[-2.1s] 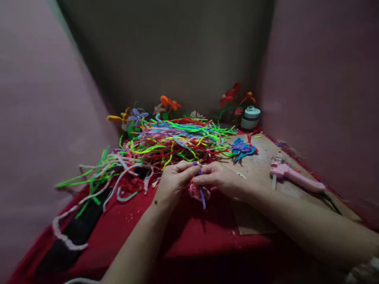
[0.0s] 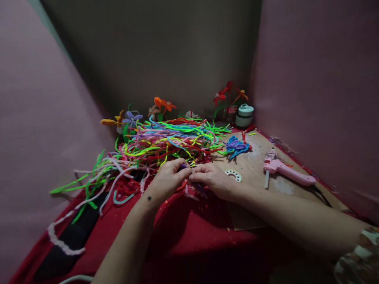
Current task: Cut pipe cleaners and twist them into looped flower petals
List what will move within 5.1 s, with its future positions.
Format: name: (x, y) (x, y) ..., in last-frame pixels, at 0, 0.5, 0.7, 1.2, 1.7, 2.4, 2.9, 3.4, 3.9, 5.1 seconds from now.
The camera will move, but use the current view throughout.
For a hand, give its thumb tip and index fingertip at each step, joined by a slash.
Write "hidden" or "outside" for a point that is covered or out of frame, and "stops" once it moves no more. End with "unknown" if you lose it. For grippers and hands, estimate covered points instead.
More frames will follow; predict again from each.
purple pipe cleaner petal: (187, 169) (192, 171) (192, 168) (197, 157) (228, 138) (227, 141) (230, 142) stops
left hand: (194, 170)/(190, 175) (192, 161)/(188, 166) (188, 157)/(186, 161) (203, 172)/(199, 179) (220, 151)/(218, 157) (227, 137)/(223, 141) (179, 135)/(175, 143) (161, 144)/(158, 133) (167, 156)/(165, 143) (159, 155)/(154, 138)
right hand: (190, 179)/(194, 187) (192, 175)/(194, 182) (192, 172)/(192, 179) (195, 162)/(193, 162) (187, 179)/(194, 184) (183, 185)/(187, 186) (185, 192)/(189, 195) (183, 192)/(186, 197) (178, 161)/(180, 166) (173, 141)/(175, 143)

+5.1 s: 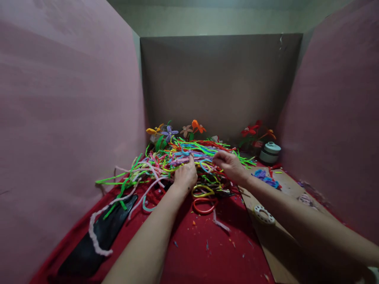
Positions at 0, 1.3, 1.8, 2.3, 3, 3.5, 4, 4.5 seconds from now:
long purple pipe cleaner: (200, 159) (224, 165) (221, 163) (215, 167) (213, 160) (220, 160) (223, 169) (232, 180)
red and yellow handled scissors: (211, 196) (211, 196) (211, 196) (211, 196) (211, 196) (214, 197) (212, 194) (215, 178)
left hand: (192, 170)/(190, 154) (216, 160)/(217, 166) (202, 154)/(205, 160) (197, 152)/(198, 154) (191, 148)/(191, 155) (213, 199)/(217, 195) (220, 199)/(227, 193) (225, 190)/(232, 175)
right hand: (214, 161)/(214, 163) (244, 162)/(246, 162) (254, 158)/(254, 157) (245, 165)/(245, 161) (254, 167)/(254, 168) (257, 170)/(258, 169) (259, 173)/(257, 173) (268, 172)/(265, 174)

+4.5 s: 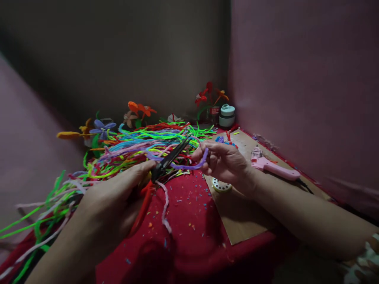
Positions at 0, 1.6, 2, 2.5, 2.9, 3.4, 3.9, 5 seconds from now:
long purple pipe cleaner: (178, 166) (177, 177) (177, 175) (178, 176) (178, 178) (178, 180) (184, 190) (173, 183)
red and yellow handled scissors: (156, 173) (162, 180) (163, 180) (163, 185) (163, 186) (162, 190) (139, 162) (165, 169)
left hand: (152, 192)/(157, 169) (155, 189)/(168, 172) (147, 191)/(162, 170) (138, 195)/(158, 175) (138, 199)/(158, 179) (132, 202)/(156, 182) (142, 176)/(146, 159) (184, 185)/(179, 175)
right hand: (206, 146)/(203, 151) (200, 154)/(202, 161) (200, 154)/(202, 161) (198, 160)/(202, 168) (198, 164)/(202, 170) (199, 169)/(202, 172) (196, 164)/(199, 171) (189, 166)/(183, 167)

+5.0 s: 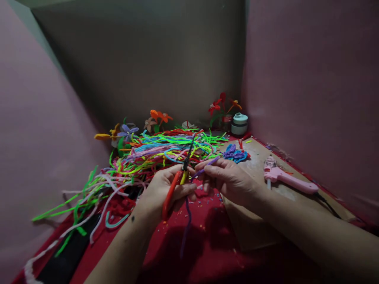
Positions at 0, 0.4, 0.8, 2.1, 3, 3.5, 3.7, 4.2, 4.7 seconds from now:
long purple pipe cleaner: (191, 183) (189, 172) (200, 171) (206, 169) (208, 169) (212, 161) (219, 152) (230, 142) (228, 145)
red and yellow handled scissors: (184, 170) (176, 165) (185, 169) (185, 169) (186, 169) (174, 161) (180, 163) (191, 172) (191, 171)
left hand: (201, 185)/(195, 177) (190, 177)/(186, 171) (198, 184)/(195, 178) (199, 185)/(196, 174) (204, 184)/(199, 170) (184, 170)/(181, 158) (180, 173)/(183, 159) (182, 180)/(187, 165) (179, 180)/(184, 165)
right hand: (206, 168)/(200, 169) (216, 151)/(212, 155) (202, 174)/(199, 176) (201, 178)/(202, 180) (205, 174)/(205, 174) (209, 165)/(210, 166) (215, 155)/(213, 155) (221, 148)/(224, 148) (221, 150)/(225, 150)

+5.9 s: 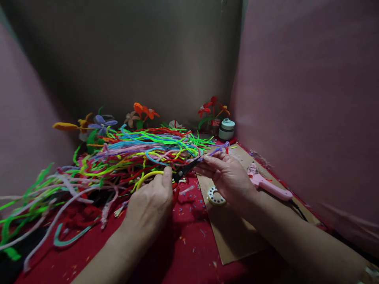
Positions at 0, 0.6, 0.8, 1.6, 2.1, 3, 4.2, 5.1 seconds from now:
long purple pipe cleaner: (215, 151) (213, 150) (212, 152) (208, 156) (211, 153) (210, 154) (209, 153) (213, 151)

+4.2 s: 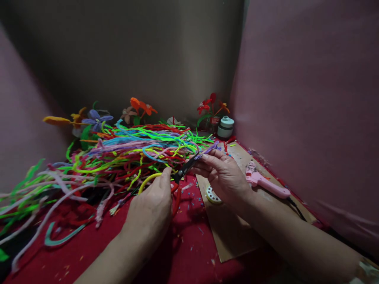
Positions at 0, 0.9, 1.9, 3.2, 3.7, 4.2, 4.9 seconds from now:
left hand: (162, 189)/(168, 170) (157, 189)/(166, 167) (159, 192)/(167, 170) (157, 191)/(167, 170) stops

